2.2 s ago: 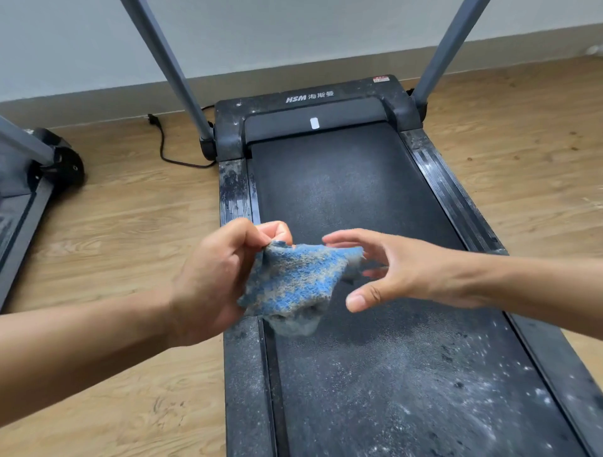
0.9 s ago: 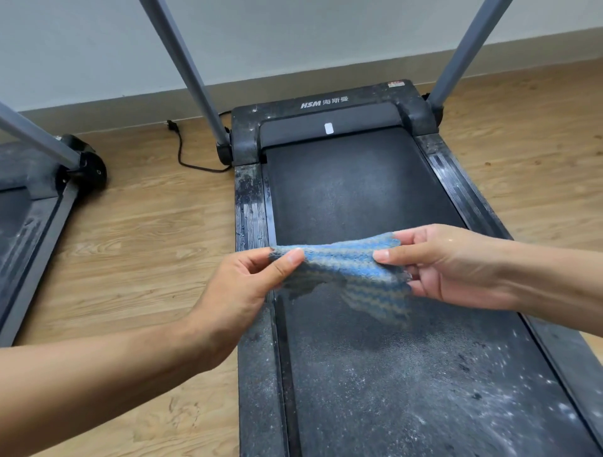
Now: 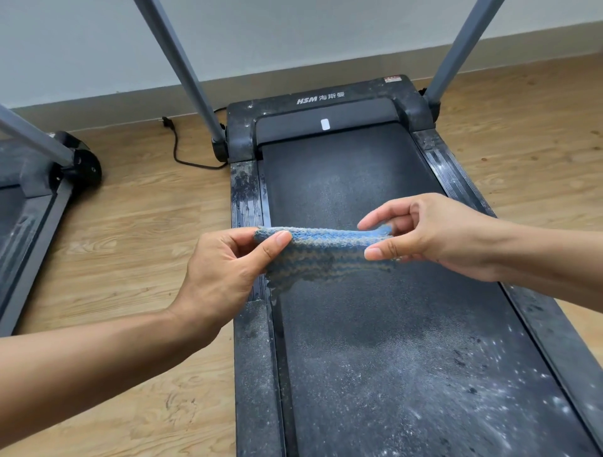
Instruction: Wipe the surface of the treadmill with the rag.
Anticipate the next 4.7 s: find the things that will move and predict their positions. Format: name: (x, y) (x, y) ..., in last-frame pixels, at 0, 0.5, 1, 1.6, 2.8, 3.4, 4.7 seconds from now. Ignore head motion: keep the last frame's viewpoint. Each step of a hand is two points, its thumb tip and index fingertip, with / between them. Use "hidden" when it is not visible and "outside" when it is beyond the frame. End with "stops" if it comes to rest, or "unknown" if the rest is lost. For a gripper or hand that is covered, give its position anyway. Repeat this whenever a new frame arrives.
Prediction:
blue and gray striped rag: (322, 253) (325, 245) (340, 243) (325, 221) (320, 230) (321, 226) (294, 311)
left hand: (284, 237)/(292, 238) (285, 226)/(293, 242) (277, 219)/(280, 237) (272, 189)/(268, 204) (275, 190)/(272, 193) (279, 236)/(246, 212) (261, 310)/(248, 286)
right hand: (368, 258)/(361, 233) (374, 238)/(382, 235) (370, 227)/(378, 222) (368, 218)/(361, 231) (320, 195)/(317, 200) (318, 235)/(321, 216) (282, 322)/(298, 291)

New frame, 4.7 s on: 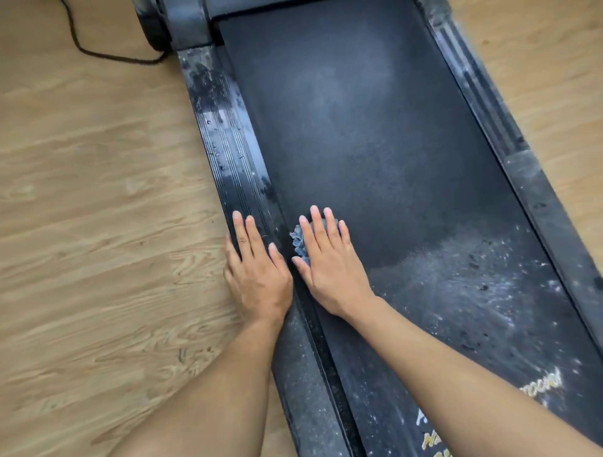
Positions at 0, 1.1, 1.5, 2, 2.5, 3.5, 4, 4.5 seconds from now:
blue and gray striped rag: (307, 241) (312, 230) (357, 384) (373, 324) (356, 226) (442, 336) (471, 362) (447, 247)
left hand: (270, 246)/(247, 221) (280, 298)/(259, 272) (278, 300)/(258, 275) (294, 294)/(260, 270) (320, 307)/(294, 279) (323, 309)/(298, 283) stops
right hand: (297, 256)/(307, 219) (300, 252)/(307, 214) (356, 418)/(346, 368) (354, 356)/(363, 300) (332, 251)/(352, 205) (418, 363)/(434, 307) (446, 393)/(456, 331) (418, 276)/(438, 225)

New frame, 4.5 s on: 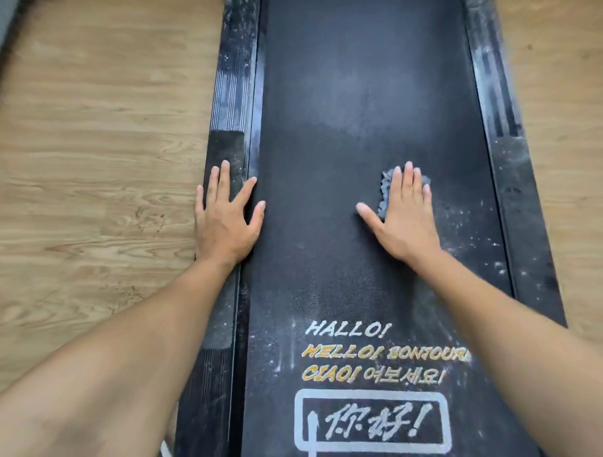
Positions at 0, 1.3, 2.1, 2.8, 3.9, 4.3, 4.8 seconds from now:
blue and gray striped rag: (399, 191) (444, 192) (474, 252) (478, 212) (447, 181) (443, 265) (487, 90)
left hand: (259, 201)/(249, 176) (273, 215)/(252, 180) (273, 218)/(263, 187) stops
right hand: (360, 207)/(400, 175) (407, 208)/(444, 172) (435, 276)/(471, 232) (424, 233)/(469, 201) (399, 213)/(438, 173) (451, 253)/(437, 230) (487, 127)/(494, 119)

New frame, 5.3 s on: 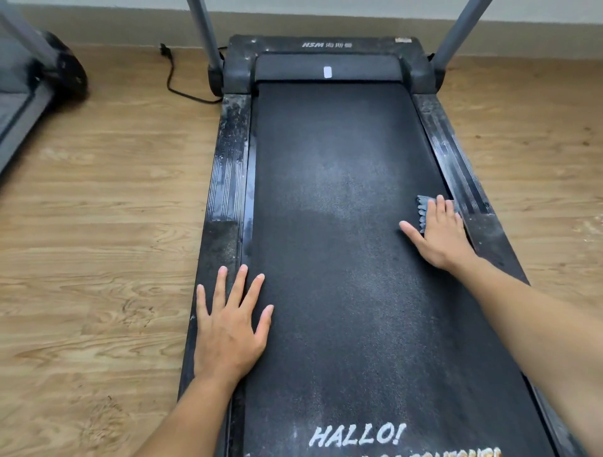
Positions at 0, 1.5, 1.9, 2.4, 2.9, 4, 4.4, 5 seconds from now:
blue and gray striped rag: (433, 214) (397, 255) (318, 266) (457, 292) (255, 309) (482, 343) (295, 363) (388, 373)
left hand: (266, 306)/(255, 274) (232, 352)/(210, 316) (234, 352)/(215, 317) (227, 349)/(210, 315) (224, 352)/(211, 314) (223, 349)/(211, 315) (229, 350)/(212, 315) (230, 351)/(214, 314)
right hand: (406, 222)/(436, 203) (373, 272)/(400, 240) (285, 286)/(321, 248) (428, 310)/(455, 276) (229, 348)/(251, 293) (445, 365)/(474, 320) (248, 404)/(291, 343) (342, 394)/(390, 348)

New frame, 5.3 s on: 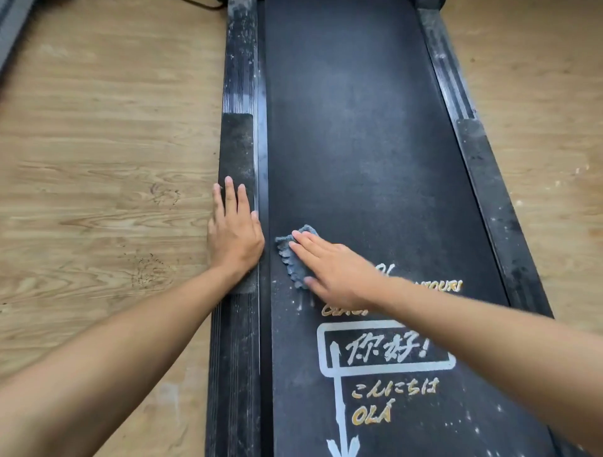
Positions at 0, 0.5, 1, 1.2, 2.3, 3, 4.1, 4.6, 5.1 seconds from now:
blue and gray striped rag: (298, 256) (329, 273) (285, 230) (284, 252) (290, 233) (271, 245) (301, 219) (292, 240) (294, 353)
left hand: (252, 215)/(239, 190) (254, 212)/(237, 187) (263, 235)/(264, 213) (261, 235)/(264, 216) (297, 241)/(295, 222) (271, 210)/(256, 216) (261, 205)/(266, 205) (252, 223)/(258, 198) (255, 217)/(255, 196)
right hand: (306, 273)/(296, 238) (329, 258)/(327, 245) (305, 243)/(304, 237) (300, 275)/(296, 266) (326, 212)/(320, 220) (286, 245)/(286, 243) (298, 225)/(309, 223) (282, 245)/(296, 222) (272, 376)/(283, 329)

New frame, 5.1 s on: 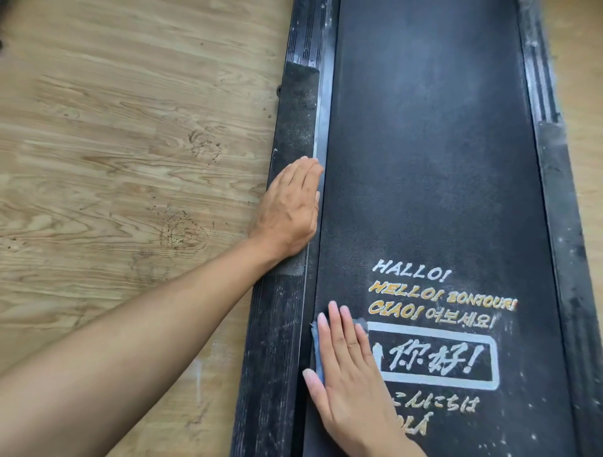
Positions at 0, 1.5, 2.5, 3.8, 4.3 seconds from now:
blue and gray striped rag: (334, 347) (386, 208) (417, 312) (467, 322) (488, 409)
left hand: (312, 191)/(314, 165) (316, 205)/(325, 183) (351, 226)/(342, 187) (348, 228)/(342, 190) (347, 228)/(342, 190)
right hand: (309, 367)/(323, 319) (359, 209)/(385, 182) (392, 320)/(414, 285) (431, 331)/(457, 288) (444, 419)/(473, 369)

